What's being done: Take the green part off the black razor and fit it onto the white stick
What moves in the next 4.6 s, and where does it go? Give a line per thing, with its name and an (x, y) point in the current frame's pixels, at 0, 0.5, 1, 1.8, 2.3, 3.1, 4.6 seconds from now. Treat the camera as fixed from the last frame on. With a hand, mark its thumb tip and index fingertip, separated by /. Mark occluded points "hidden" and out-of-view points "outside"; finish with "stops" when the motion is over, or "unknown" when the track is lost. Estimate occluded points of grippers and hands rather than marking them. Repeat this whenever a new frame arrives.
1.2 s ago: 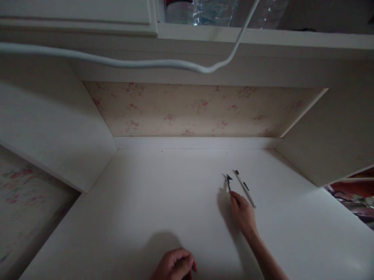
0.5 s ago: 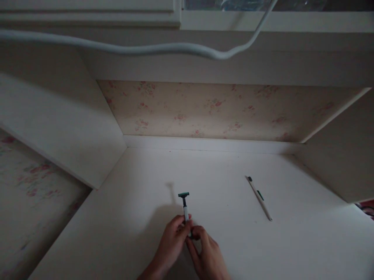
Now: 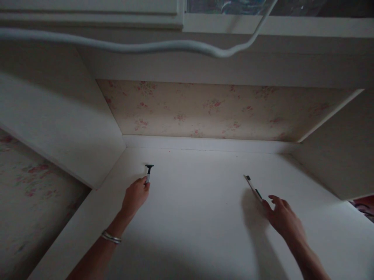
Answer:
white toothbrush with dark bristles: (257, 194) (250, 195) (198, 204) (161, 184) (158, 183) (155, 182) (152, 183)
small green razor cartridge: (259, 194) (259, 194) (259, 194) (259, 194) (259, 193) (217, 184) (160, 180)
left hand: (147, 183)/(148, 181) (144, 182)/(143, 181) (162, 197)/(163, 195) (159, 192)/(160, 197) (155, 190)/(155, 191) (155, 193)/(154, 191) (162, 196)/(156, 207)
right hand: (263, 200)/(268, 197) (256, 204)/(254, 205) (203, 217)/(201, 216) (238, 201)/(237, 199) (262, 198)/(256, 189) (218, 188)/(216, 183) (197, 208)/(194, 210)

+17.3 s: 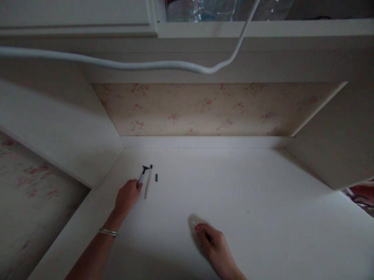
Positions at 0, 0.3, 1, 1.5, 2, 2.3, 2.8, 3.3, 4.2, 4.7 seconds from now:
black and grey razor handle: (141, 178) (140, 177) (200, 220) (204, 233) (199, 240) (198, 240) (200, 242) (202, 234) (199, 183) (199, 182)
green and black razor head: (146, 167) (143, 166) (203, 197) (200, 205) (193, 212) (192, 213) (192, 215) (188, 208) stops
left hand: (141, 184)/(139, 184) (139, 183)/(141, 185) (198, 225)/(201, 238) (189, 206)/(195, 206) (185, 213)/(197, 212) (186, 215)/(196, 212) (187, 220)/(197, 216) (183, 212)/(191, 207) (189, 211)/(184, 202) (190, 211)/(185, 201)
right hand: (198, 228)/(194, 233) (199, 224)/(195, 229) (203, 206)/(193, 210) (203, 213)/(197, 224) (198, 220)/(190, 235) (197, 221)/(192, 236) (198, 223)/(196, 239) (201, 216)/(196, 228) (199, 184)/(198, 180) (199, 182)/(198, 180)

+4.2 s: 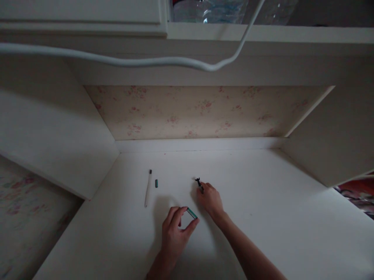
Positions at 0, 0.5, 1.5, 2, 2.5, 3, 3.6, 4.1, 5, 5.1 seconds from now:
white toothbrush with dark bristles: (148, 188) (148, 188) (148, 188) (148, 188) (148, 188) (148, 188) (148, 188) (160, 196) (187, 215) (186, 217)
green and black razor head: (192, 213) (192, 213) (191, 212) (194, 215) (199, 220) (184, 203) (166, 197) (168, 197) (179, 200) (180, 200)
left hand: (193, 219)/(187, 209) (194, 218)/(188, 208) (193, 217)/(187, 207) (198, 222)/(191, 209) (192, 218)/(196, 214) (177, 207)/(179, 203) (162, 202)/(162, 197) (164, 202)/(164, 197) (174, 205)/(175, 202) (174, 205)/(175, 202)
right hand: (200, 189)/(199, 184) (200, 186)/(199, 184) (201, 199)/(198, 200) (198, 212)/(197, 219) (201, 216)/(202, 221) (191, 194)/(188, 203) (154, 211)/(151, 208) unknown

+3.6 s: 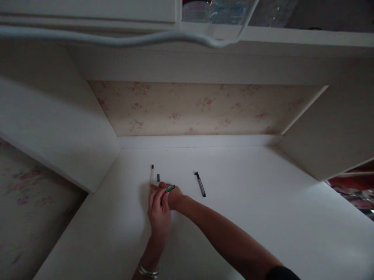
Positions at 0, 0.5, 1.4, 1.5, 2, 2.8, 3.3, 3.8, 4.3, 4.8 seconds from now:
white toothbrush with dark bristles: (151, 176) (163, 183) (192, 200) (191, 201) (191, 200) (196, 197) (191, 200) (193, 201) (196, 200) (196, 198)
green and black razor head: (169, 189) (171, 189) (182, 192) stops
left hand: (165, 194)/(166, 189) (167, 193)/(167, 189) (176, 197)/(178, 194) stops

